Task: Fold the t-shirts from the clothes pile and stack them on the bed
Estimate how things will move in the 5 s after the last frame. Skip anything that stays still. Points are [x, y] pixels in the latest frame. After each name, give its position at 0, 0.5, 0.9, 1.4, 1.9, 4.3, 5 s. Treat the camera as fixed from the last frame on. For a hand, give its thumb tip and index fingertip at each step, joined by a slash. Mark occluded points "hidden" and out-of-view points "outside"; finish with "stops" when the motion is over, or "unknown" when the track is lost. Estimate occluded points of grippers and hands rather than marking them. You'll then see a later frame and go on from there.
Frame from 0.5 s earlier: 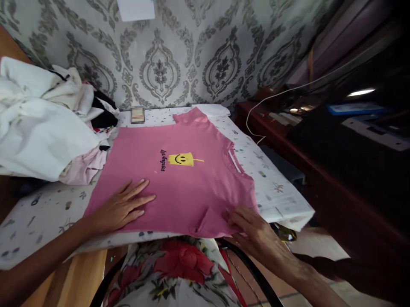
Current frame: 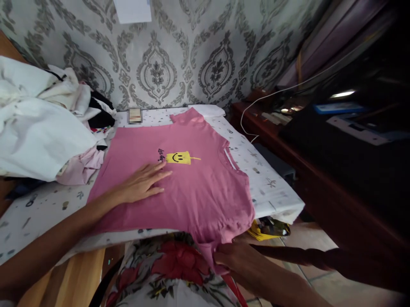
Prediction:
pink smiley t-shirt: [176, 175] [167, 171] [169, 169] [173, 173] [172, 173] [170, 171] [167, 176]
left hand: [163, 191]/[172, 174] [180, 257]/[199, 242] [206, 195]/[206, 175] [131, 153]/[123, 147] [151, 141]/[148, 134] [128, 130]/[127, 131] [115, 148]/[118, 148]
right hand: [231, 264]/[223, 275] [198, 197]/[190, 185] [215, 183]/[208, 181] [200, 158]/[201, 149] [190, 147]/[188, 140] [195, 107]/[194, 109] [219, 155]/[221, 158]

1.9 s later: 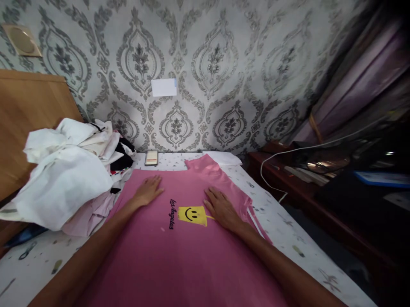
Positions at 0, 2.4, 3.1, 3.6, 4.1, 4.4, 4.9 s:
pink smiley t-shirt: [183, 230] [180, 225] [177, 240] [180, 239] [180, 250] [185, 249] [182, 254]
left hand: [164, 188]/[162, 178] [144, 173]/[143, 173] [127, 192]/[130, 191] unknown
right hand: [205, 200]/[203, 191] [210, 156]/[209, 158] [242, 223]/[245, 226] [249, 234]/[244, 232] [228, 190]/[224, 183] [213, 194]/[211, 184] [214, 200]/[213, 199]

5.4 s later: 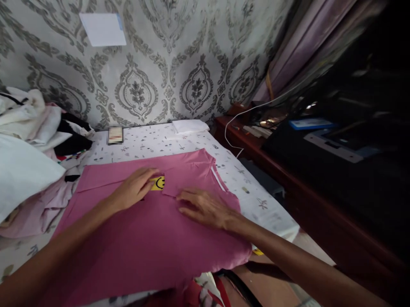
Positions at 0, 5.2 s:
pink smiley t-shirt: [151, 217] [142, 192]
right hand: [180, 207]/[177, 205] [229, 209]/[226, 193]

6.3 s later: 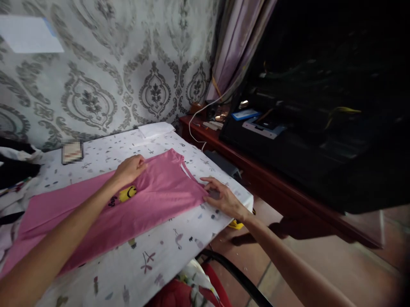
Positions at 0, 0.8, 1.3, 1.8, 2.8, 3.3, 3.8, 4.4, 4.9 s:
pink smiley t-shirt: [125, 205] [131, 206] [123, 208] [138, 201] [133, 197] [138, 197] [132, 203] [147, 193] [149, 191]
left hand: [147, 166]/[144, 168] [150, 161]/[149, 163] [139, 174]/[137, 168] [129, 198]/[124, 180] [62, 248]/[68, 222] [42, 201]/[41, 194] unknown
right hand: [204, 198]/[200, 181] [208, 196]/[199, 186] [170, 175]/[164, 174] [151, 170]/[151, 162] [104, 226]/[97, 223] outside/[12, 298] [29, 279]/[23, 278] [124, 233]/[127, 226] [126, 218]/[127, 211]

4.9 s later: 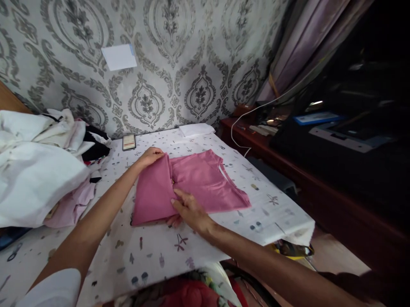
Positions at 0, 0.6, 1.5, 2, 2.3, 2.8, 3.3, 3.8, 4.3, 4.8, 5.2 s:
left hand: [165, 156]/[164, 159] [162, 176]/[162, 167] [150, 161]/[147, 162] [146, 158]/[147, 161] [140, 184]/[143, 188] [135, 233]/[148, 222] [134, 234]/[151, 216] [123, 241]/[135, 226] [131, 192]/[132, 191] [148, 170]/[141, 172] [152, 166]/[147, 163]
right hand: [167, 199]/[167, 194] [170, 183]/[164, 181] [157, 174]/[162, 163] [157, 174]/[162, 164] [155, 176]/[157, 169] [157, 214]/[154, 217] [154, 207]/[154, 210] [150, 215]/[151, 213] [145, 230]/[146, 219] [139, 224]/[135, 218] [143, 215]/[142, 211]

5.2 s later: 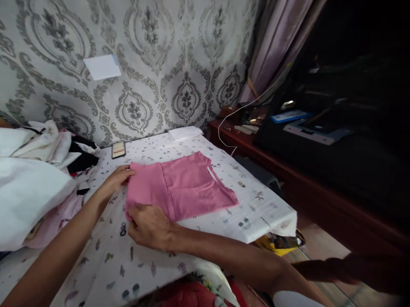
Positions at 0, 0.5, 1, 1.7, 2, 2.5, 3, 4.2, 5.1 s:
pink smiley t-shirt: [176, 188] [201, 186] [201, 186] [199, 184] [198, 187] [199, 188] [199, 188] [196, 183] [198, 185]
right hand: [132, 224]/[131, 220] [220, 196]/[225, 200] [226, 192]/[231, 195] [188, 174]/[188, 166] [187, 179]/[189, 167] [186, 164]/[190, 157] [185, 166]/[190, 157] [186, 172]/[186, 164] [189, 169]/[187, 165]

